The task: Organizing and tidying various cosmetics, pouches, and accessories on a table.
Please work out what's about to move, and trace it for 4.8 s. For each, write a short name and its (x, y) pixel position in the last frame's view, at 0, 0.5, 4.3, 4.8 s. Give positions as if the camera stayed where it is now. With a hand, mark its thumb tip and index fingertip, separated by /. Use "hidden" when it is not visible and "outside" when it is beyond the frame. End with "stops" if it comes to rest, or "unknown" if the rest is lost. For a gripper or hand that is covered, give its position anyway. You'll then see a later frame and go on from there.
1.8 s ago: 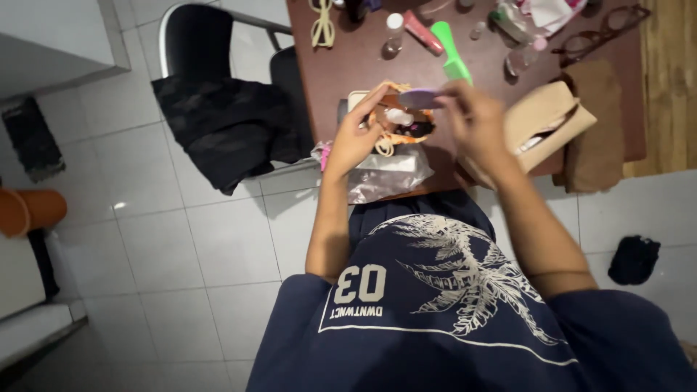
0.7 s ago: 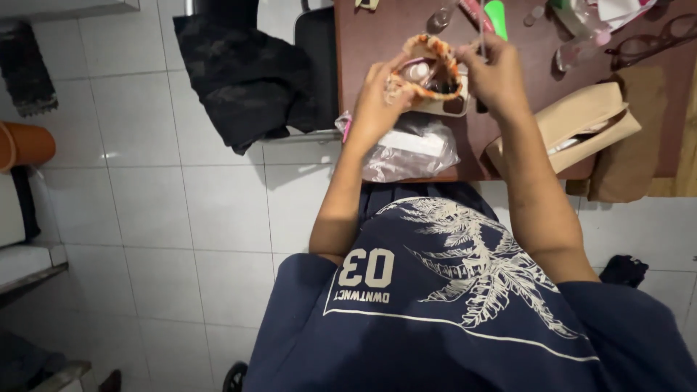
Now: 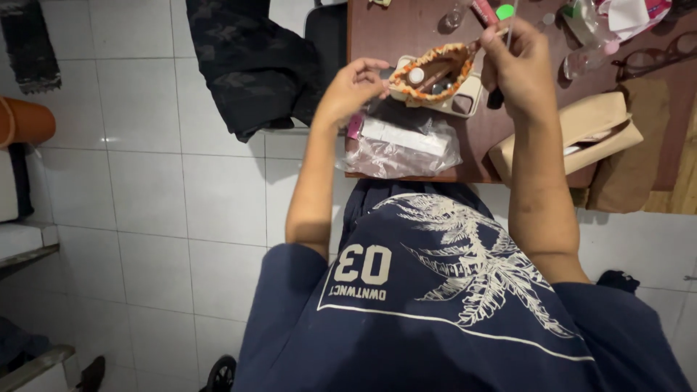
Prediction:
orange patterned drawstring pouch: (431, 76) (463, 71) hidden outside
black spray pump with tube: (497, 94) (528, 87) (649, 152) outside
right hand: (485, 31)/(484, 42) (546, 5)/(537, 23) (673, 129)/(674, 109) outside

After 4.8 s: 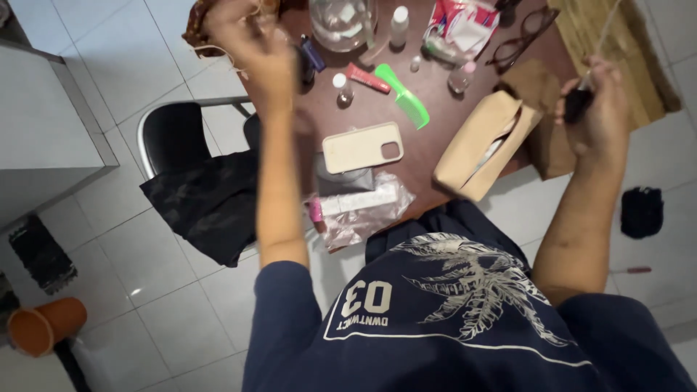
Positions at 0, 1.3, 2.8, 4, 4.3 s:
black spray pump with tube: (577, 102) (602, 18) (424, 85) (383, 56) outside
dark bottle with yellow band: hidden (458, 45) (386, 129) (327, 136) (345, 58)
left hand: (276, 28)/(251, 6) (453, 59)/(453, 20) (408, 123)/(397, 90) (383, 110)/(356, 83) (394, 98)/(348, 64)
right hand: (598, 70)/(586, 62) (607, 27)/(611, 17) (430, 110)/(417, 76) (375, 101)/(372, 72) (375, 41)/(378, 19)

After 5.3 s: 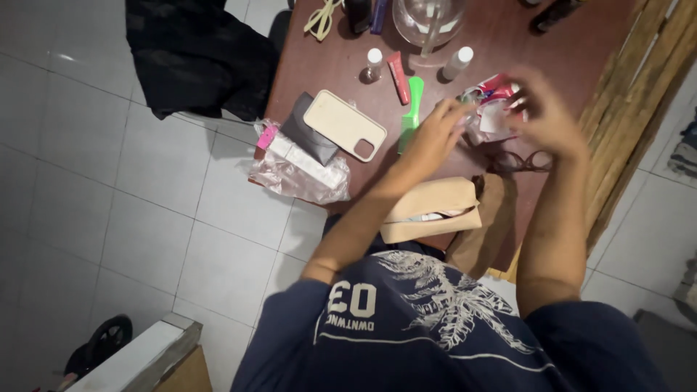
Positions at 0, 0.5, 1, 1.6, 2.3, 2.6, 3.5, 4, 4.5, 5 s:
clear bottle with pink cap: (487, 118) (556, 42) (572, 30) (613, 34) (613, 34) (613, 34) (613, 34) (613, 34) (613, 34) hidden
small clear bottle with white cap: (372, 65) (372, 65) (380, 67) (444, 122) hidden hidden hidden hidden hidden hidden
frosted bottle with white cap: (457, 63) (457, 63) (457, 63) (457, 63) (457, 63) (457, 63) (595, 56) (631, 48) stops
black deodorant bottle: (358, 13) (358, 13) (358, 13) (358, 13) (358, 13) (358, 13) (440, 12) (456, 34) (572, 93) (639, 78)
left hand: (463, 132)/(475, 107) (418, 98)/(406, 69) (388, 80)/(374, 57) (430, 134)/(428, 102) (363, 116)/(349, 93) (362, 112)/(351, 88) (451, 27)/outside (468, 50)/(465, 3) (511, 130)/(537, 79) (429, 72)/(435, 55)
right hand: (505, 110)/(513, 71) (541, 48)/(548, 37) (557, 44)/(566, 33) (450, 143)/(468, 88) (572, 21)/(570, 20) (580, 21)/(584, 18) (603, 66)/(614, 55) (628, 75)/(643, 64) (554, 112)/(589, 84) (613, 90)/(670, 67)

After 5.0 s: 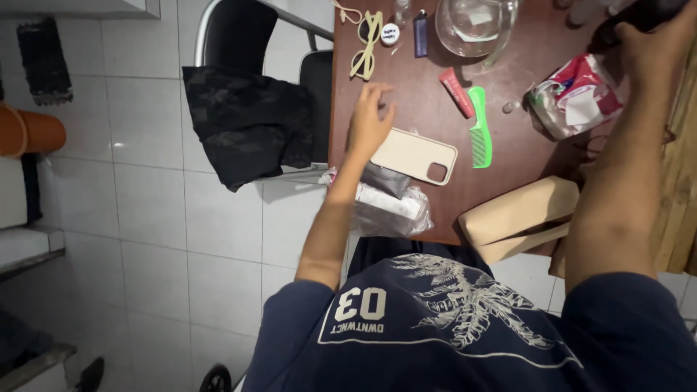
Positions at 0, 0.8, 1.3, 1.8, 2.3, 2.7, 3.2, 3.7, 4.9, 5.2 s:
black deodorant bottle: (640, 17) (674, 26) stops
small jar with white labelled lid: (389, 35) (405, 39) (511, 166) (610, 231) (617, 222) hidden hidden hidden hidden hidden
beige zip pouch: (519, 219) (519, 219) (519, 219) (574, 233) (577, 224) (567, 223) stops
red cosmetic tube: (456, 93) (456, 93) (456, 93) (456, 93) (456, 93) (456, 93) (476, 82) (582, 24) outside outside
tiny clear bottle: (402, 10) (402, 10) (402, 10) (402, 10) (402, 10) (402, 10) (402, 10) (402, 10) (457, 29) (522, 41)
blue lighter: (420, 35) (420, 35) (420, 35) (420, 35) (420, 35) (420, 35) (420, 35) (420, 35) (471, 35) (462, 34)
left hand: (393, 104)/(393, 88) (407, 50)/(394, 15) (498, 178)/(494, 149) (545, 245)/(568, 210) (549, 223)/(547, 201) (496, 198)/(495, 180) (419, 171)/(415, 157) (404, 148)/(399, 136) (457, 37)/(448, 12) (497, 60)/(493, 25)
right hand: (616, 39)/outside (668, 100)/(692, 78) (498, 176)/(507, 157) (588, 234)/(599, 222) (571, 230)/(578, 224) (613, 194)/(607, 193) (481, 89)/(485, 80) (573, 28)/(590, 31) (461, 54)/(467, 36) (454, 48)/(462, 23)

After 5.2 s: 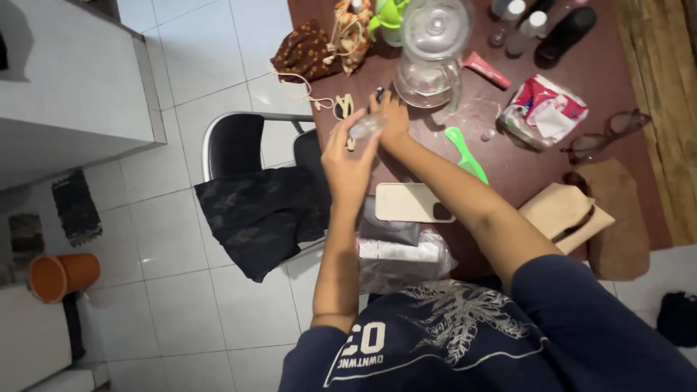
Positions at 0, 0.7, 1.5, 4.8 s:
tiny clear bottle: (366, 126) (489, 53) hidden hidden
blue lighter: (380, 98) (593, 152) (515, 87) hidden
left hand: (376, 132)/(359, 110) (487, 66)/(496, 39) (472, 74)/(460, 60) (304, 241)/(303, 234)
right hand: (377, 111)/(377, 90) (590, 164)/(583, 147) (525, 95)/(524, 77) unknown

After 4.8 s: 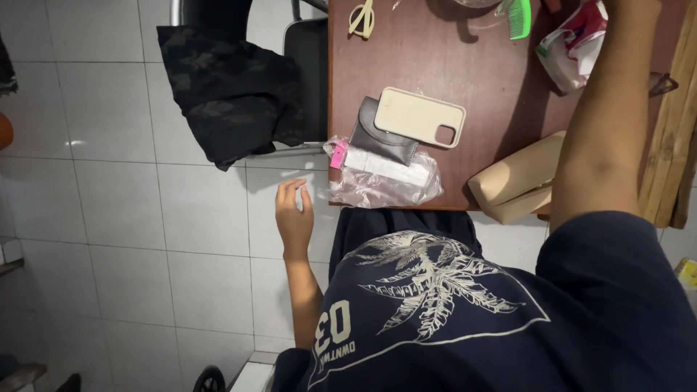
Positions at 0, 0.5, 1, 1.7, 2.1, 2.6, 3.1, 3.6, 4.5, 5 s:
cream phone case: (419, 118) (419, 118) (419, 118) (389, 111) (369, 110) (371, 83) (398, 97) stops
dark grey wallet: (381, 135) (381, 135) (381, 135) (374, 134) (364, 131) (376, 101) (411, 83) stops
clear plastic bag: (387, 179) (387, 179) (387, 179) (387, 179) (382, 177) (382, 172) (392, 171) (402, 174) (543, 97) (509, 80)
long white packet with pink end: (379, 164) (379, 164) (379, 164) (379, 164) (374, 163) (376, 161) (388, 158) (393, 164) (396, 121) (404, 107)
left hand: (303, 189)/(303, 181) (304, 191)/(305, 184) (306, 193)/(306, 185) (347, 186)/(322, 162) (344, 180)/(335, 168) (342, 178)/(341, 158) (364, 167)/(366, 139) (359, 175)/(353, 153) (364, 132)/(362, 108) (392, 132)/(422, 69)

